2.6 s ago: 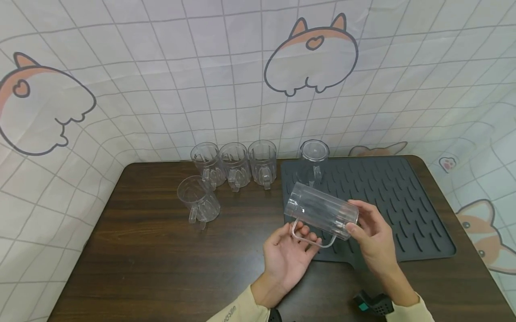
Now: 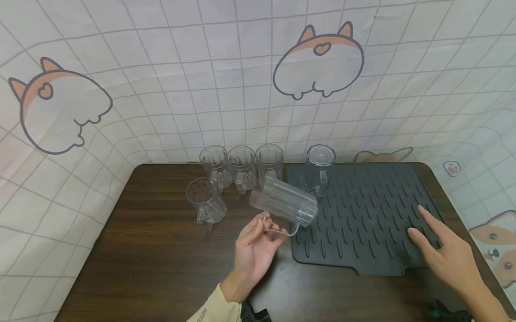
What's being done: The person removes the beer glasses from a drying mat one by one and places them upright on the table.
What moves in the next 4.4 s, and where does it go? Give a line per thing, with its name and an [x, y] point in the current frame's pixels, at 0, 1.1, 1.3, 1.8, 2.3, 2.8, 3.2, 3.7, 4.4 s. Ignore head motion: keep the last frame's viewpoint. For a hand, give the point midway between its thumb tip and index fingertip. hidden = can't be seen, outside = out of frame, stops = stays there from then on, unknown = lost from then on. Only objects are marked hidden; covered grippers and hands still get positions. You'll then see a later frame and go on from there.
clear beer glass with handle: [284, 202] [248, 204] [242, 203] [238, 202] stops
left hand: [264, 216] [249, 220] [245, 220] [242, 219] [240, 218] [238, 215] [238, 215] [230, 219] [231, 213]
right hand: [408, 214] [418, 237] [419, 239] stops

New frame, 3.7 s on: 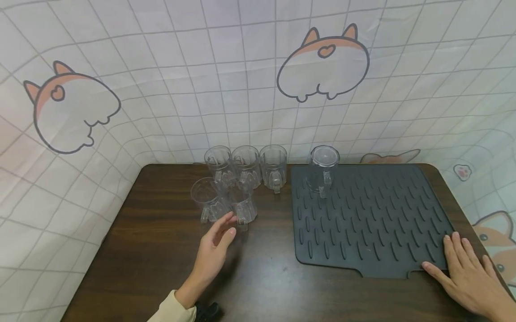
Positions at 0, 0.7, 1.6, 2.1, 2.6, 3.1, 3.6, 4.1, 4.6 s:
left hand: [234, 219] [235, 212] [273, 202] [289, 202] [300, 202] [309, 195] [315, 191] [321, 185] [328, 185]

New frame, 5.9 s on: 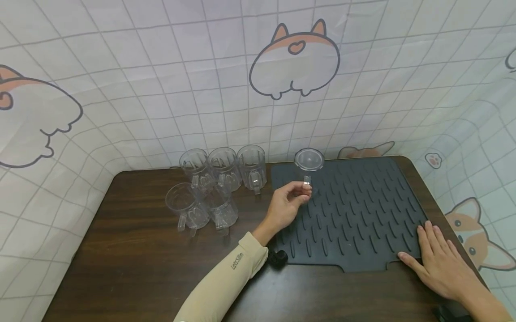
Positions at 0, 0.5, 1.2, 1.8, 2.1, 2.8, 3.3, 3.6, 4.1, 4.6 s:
clear beer glass with handle: [306, 169] [311, 172] [319, 181] [318, 193] [316, 198] [306, 195] [301, 194] [299, 196] [298, 200] [300, 204]
left hand: [307, 192] [308, 196] [308, 204] [304, 209] [298, 212] [294, 213] [293, 214] [293, 215] [297, 219] [300, 224]

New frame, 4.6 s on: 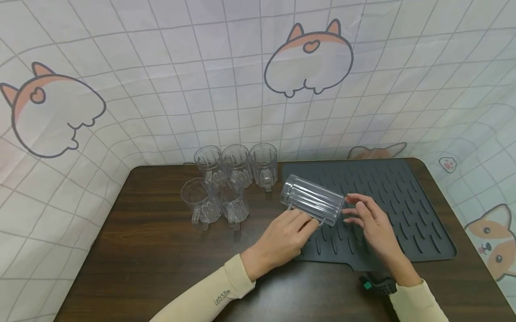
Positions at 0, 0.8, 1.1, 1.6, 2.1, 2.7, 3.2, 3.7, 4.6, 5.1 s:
clear beer glass with handle: [312, 199] [310, 199] [309, 200] [311, 201] [315, 197] [325, 188] [325, 186] [316, 188] [311, 191] [310, 191]
left hand: [311, 220] [306, 222] [306, 223] [311, 222] [302, 209] [292, 196] [292, 193] [289, 195] [285, 201] [286, 202]
right hand: [347, 198] [333, 200] [331, 201] [331, 201] [336, 199] [348, 191] [347, 190] [338, 192] [331, 195] [330, 194]

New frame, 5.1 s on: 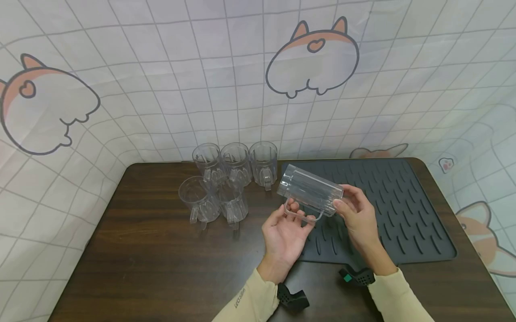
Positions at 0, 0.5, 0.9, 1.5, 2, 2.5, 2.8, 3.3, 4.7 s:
clear beer glass with handle: [310, 191] [306, 191] [302, 191] [297, 193] [288, 196] [277, 197] [274, 198] [267, 198] [263, 197]
left hand: [286, 201] [283, 202] [280, 203] [276, 204] [275, 209] [277, 216] [273, 215] [269, 213] [264, 212]
right hand: [331, 193] [348, 189] [372, 193] [403, 201] [417, 211] [413, 223] [412, 228] [412, 237] [412, 236]

